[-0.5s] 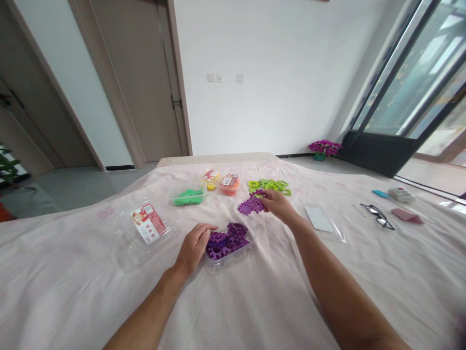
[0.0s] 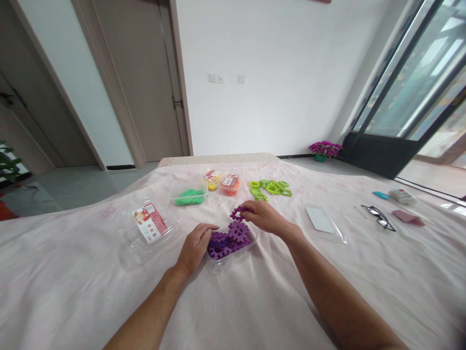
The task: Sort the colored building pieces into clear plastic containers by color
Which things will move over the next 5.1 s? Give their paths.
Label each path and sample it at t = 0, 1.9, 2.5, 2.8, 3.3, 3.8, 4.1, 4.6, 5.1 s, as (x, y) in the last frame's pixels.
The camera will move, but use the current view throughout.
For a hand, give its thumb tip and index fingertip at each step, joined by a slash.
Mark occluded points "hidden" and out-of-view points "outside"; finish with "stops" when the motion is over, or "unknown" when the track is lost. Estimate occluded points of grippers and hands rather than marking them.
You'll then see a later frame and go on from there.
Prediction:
purple gear-shaped piece: hidden (247, 209) (246, 209) (245, 209) (246, 210) (245, 210) (245, 210) (244, 211) (255, 214)
right hand: (245, 215)/(240, 217) (251, 212)/(246, 207) (249, 217)/(245, 217) (250, 217)/(247, 218) (252, 216)/(250, 219) (251, 217)/(249, 220) (251, 217)/(249, 220) (253, 217)/(248, 219) (264, 210)/(257, 204)

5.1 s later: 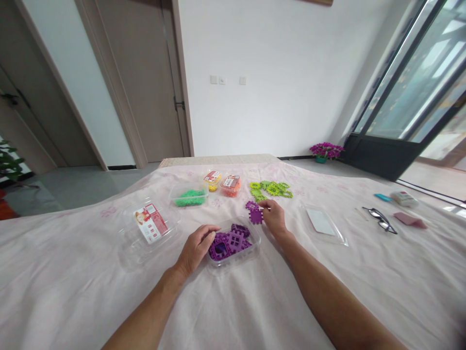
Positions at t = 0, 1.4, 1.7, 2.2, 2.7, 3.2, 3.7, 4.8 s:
right hand: (265, 211)/(257, 206) (231, 229)/(221, 221) (223, 233)/(220, 234) (229, 218)/(225, 222) (251, 214)/(251, 204) (248, 217)/(249, 210) (247, 208)/(243, 204) (254, 206)/(253, 199)

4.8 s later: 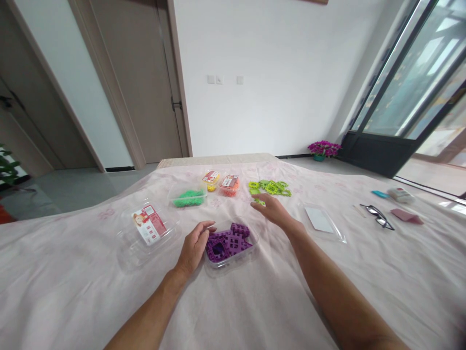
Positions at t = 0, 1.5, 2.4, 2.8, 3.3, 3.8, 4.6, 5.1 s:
clear tub of purple pieces: (230, 249) (230, 249) (230, 249) (230, 249) (230, 249) (230, 249) (230, 249) (235, 259)
clear lid with red and white label: (321, 222) (288, 219) (244, 243) (238, 249) (238, 250) (240, 222) (233, 237) (232, 243)
left hand: (210, 231)/(214, 224) (204, 225)/(207, 221) (208, 224)/(213, 218) (219, 230)/(217, 220) (215, 231)/(216, 224) (209, 226)/(213, 223) (209, 236)/(207, 221) (211, 250)/(203, 240)
right hand: (253, 205)/(251, 198) (284, 212)/(294, 207) (237, 219)/(234, 215) (227, 223)/(224, 223) (253, 228)/(248, 224) (259, 209)/(256, 207) (256, 204)/(247, 204) (246, 222)/(239, 223)

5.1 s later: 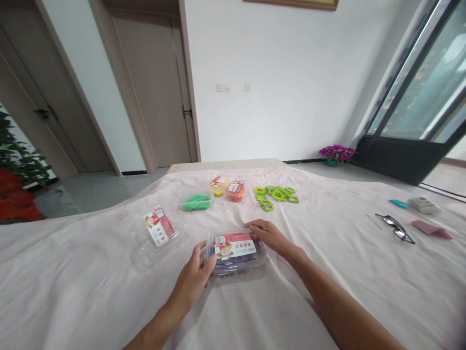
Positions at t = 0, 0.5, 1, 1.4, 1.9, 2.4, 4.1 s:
clear tub of purple pieces: (236, 262) (237, 252) (236, 252) (234, 251) (240, 248) (234, 248) (194, 192)
clear lid with red and white label: (235, 248) (235, 239) (234, 240) (233, 239) (239, 236) (233, 238) (194, 186)
left hand: (216, 254)/(209, 244) (214, 238)/(213, 236) (213, 238)/(212, 234) unknown
right hand: (251, 228)/(244, 229) (251, 226)/(252, 232) (250, 227)/(248, 228) (251, 225)/(250, 232) (250, 224)/(246, 223) (249, 230)/(248, 220) (255, 232)/(248, 230)

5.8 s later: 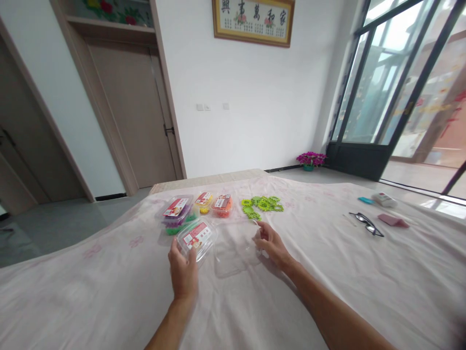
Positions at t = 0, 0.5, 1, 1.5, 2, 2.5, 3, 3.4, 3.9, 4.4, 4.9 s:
clear lid with red and white label: (197, 238) (200, 250) (202, 250) (202, 250) (202, 250) (202, 250) (202, 250) (202, 250) (204, 246) (186, 257) (157, 268)
clear plastic tub: (235, 253) (240, 266) (246, 267) (264, 216) (288, 195) (256, 198) (260, 214) (281, 195) (268, 219) (263, 204) (213, 267)
pile of lime green pieces: (261, 205) (261, 205) (261, 205) (261, 205) (261, 205) (255, 208) (257, 225) (263, 238) (263, 239) (276, 271) (276, 271)
left hand: (193, 244)/(178, 235) (229, 274)/(223, 243) (228, 275)/(234, 254) (227, 265)/(228, 247) (233, 266)/(241, 266) (235, 270)/(243, 274) (234, 273)/(243, 275) (229, 268)/(238, 268) (211, 253)/(200, 238) (191, 269)/(186, 250) (176, 251)/(179, 237)
right hand: (257, 241)/(254, 225) (264, 249)/(254, 227) (269, 262)/(249, 232) (283, 225)/(276, 211) (291, 201)/(300, 190) (271, 201)/(264, 187) (279, 218)/(265, 205) (296, 202)/(293, 190) (289, 227)/(276, 212) (280, 214)/(282, 200) (242, 239)/(239, 228)

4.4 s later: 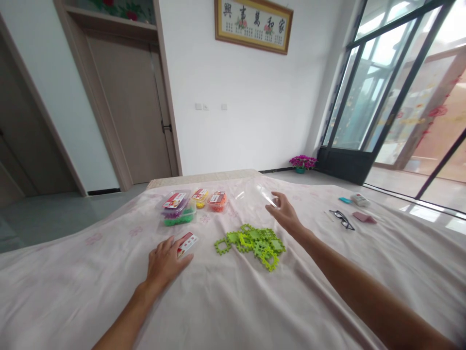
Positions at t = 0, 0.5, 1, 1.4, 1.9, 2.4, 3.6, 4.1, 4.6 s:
clear lid with red and white label: (183, 245) (157, 254) stops
clear plastic tub: (253, 198) (208, 249) (199, 249) (199, 253) (209, 254) (216, 249) (212, 244) (214, 248) (216, 247)
pile of lime green pieces: (255, 243) (255, 243) (264, 238) (267, 229) (267, 228) (257, 229) stops
lime green gear ring: hidden hidden hidden hidden hidden hidden (219, 234) (210, 248) (210, 248)
left hand: (188, 254)/(183, 239) (176, 236)/(178, 225) (184, 246)/(184, 227) (179, 246)/(176, 228) (191, 239)/(189, 228) (207, 256)/(202, 231) (210, 257)/(204, 230) (209, 256)/(205, 234) (208, 255)/(204, 235)
right hand: (268, 207)/(270, 196) (234, 228)/(232, 219) (230, 244)/(227, 234) (227, 239)/(223, 229) (239, 226)/(235, 222) (255, 225)/(254, 219) (221, 228)/(222, 224) (258, 224)/(253, 218) unknown

